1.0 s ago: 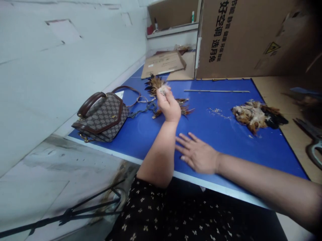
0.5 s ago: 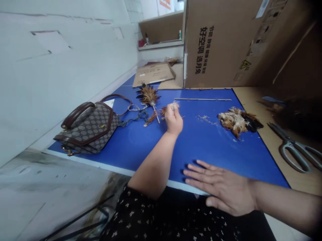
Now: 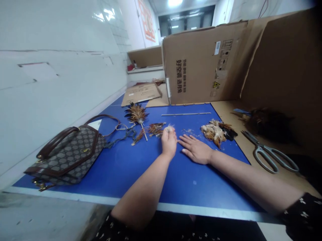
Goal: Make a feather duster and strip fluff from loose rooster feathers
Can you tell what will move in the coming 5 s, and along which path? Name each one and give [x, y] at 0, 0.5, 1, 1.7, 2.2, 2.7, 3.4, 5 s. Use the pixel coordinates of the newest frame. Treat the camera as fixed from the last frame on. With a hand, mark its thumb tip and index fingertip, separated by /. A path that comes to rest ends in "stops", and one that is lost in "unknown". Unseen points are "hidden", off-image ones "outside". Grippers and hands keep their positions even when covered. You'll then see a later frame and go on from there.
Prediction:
small bunch of brown rooster feathers: [170, 131] [172, 132] [174, 133] [192, 148] [196, 153] [197, 157] [196, 155] hidden
left hand: [172, 127]/[173, 132] [174, 128]/[175, 132] [177, 128]/[177, 133] [197, 138]/[194, 143] [204, 144]/[200, 147] [206, 148]/[203, 154] [201, 146]/[200, 150] unknown
right hand: [183, 151]/[177, 141] [240, 181]/[241, 154] [197, 154]/[200, 141] [205, 148]/[198, 141] [205, 147]/[199, 139] [206, 147]/[200, 142] [205, 150]/[196, 140] [207, 139]/[204, 137]

